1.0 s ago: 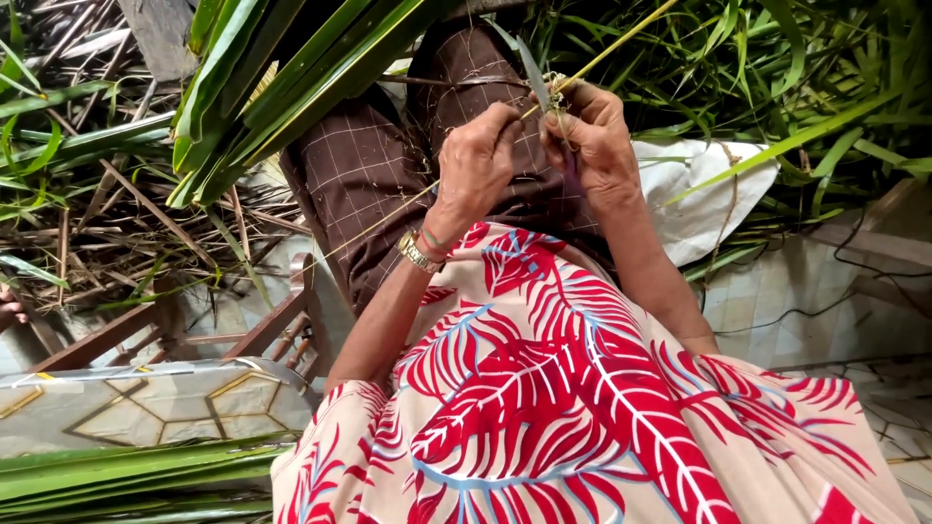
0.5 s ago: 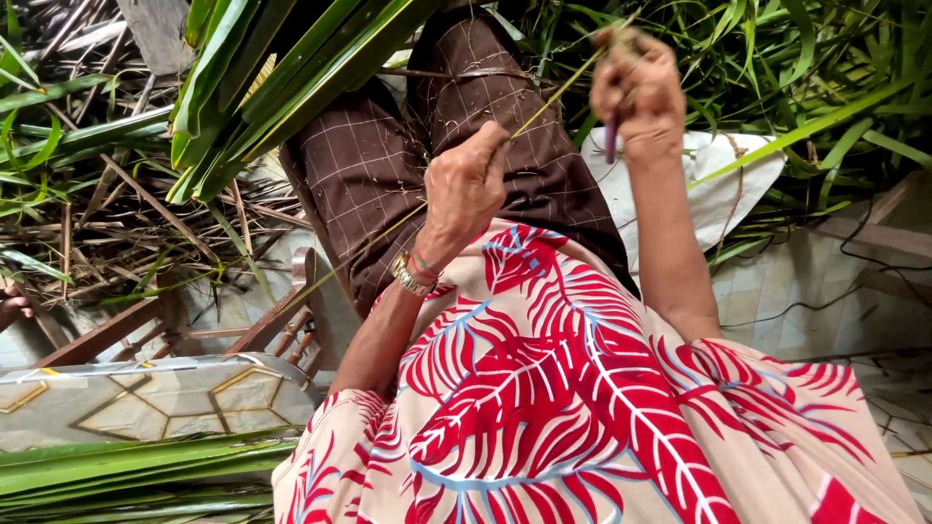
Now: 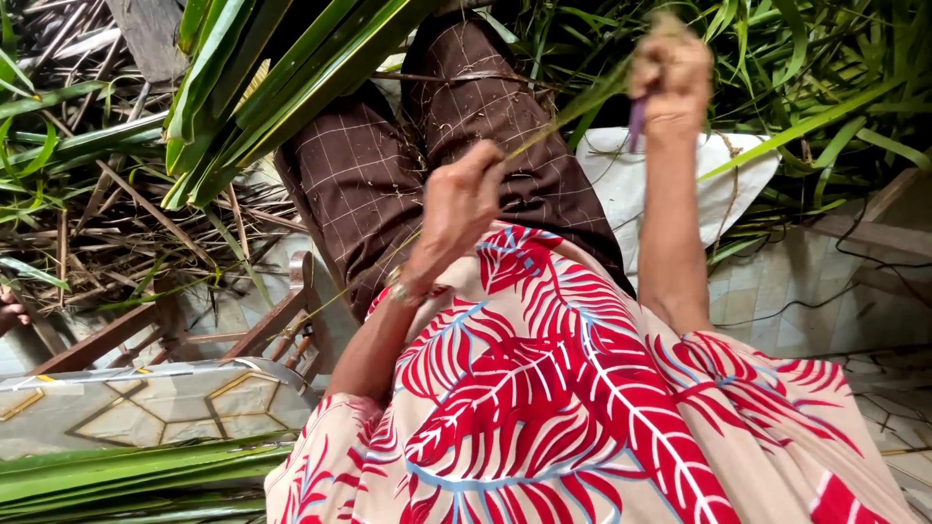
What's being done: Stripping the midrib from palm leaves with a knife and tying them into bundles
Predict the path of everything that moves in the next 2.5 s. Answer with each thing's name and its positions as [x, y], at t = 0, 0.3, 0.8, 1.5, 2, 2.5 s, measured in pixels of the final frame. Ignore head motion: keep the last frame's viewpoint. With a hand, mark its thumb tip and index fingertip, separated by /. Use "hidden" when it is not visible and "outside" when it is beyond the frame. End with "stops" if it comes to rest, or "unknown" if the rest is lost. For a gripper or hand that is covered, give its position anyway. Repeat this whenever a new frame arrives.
knife with purple handle: [642, 82] [582, 100] [599, 104] [557, 128] [672, 77] [556, 126]
thin yellow-green palm midrib: [473, 178] [480, 153] [490, 169] [495, 161] [464, 200] [488, 163]
left hand: [495, 160]/[494, 172] [503, 125]/[505, 130] [515, 149]/[512, 161] [516, 144]/[514, 158] [487, 178]/[489, 195] [508, 146]/[504, 152]
right hand: [646, 43]/[649, 24] [576, 96]/[581, 73] [585, 84]/[582, 78] [548, 124]/[539, 111] [680, 25]/[674, 24] [546, 117]/[535, 107]

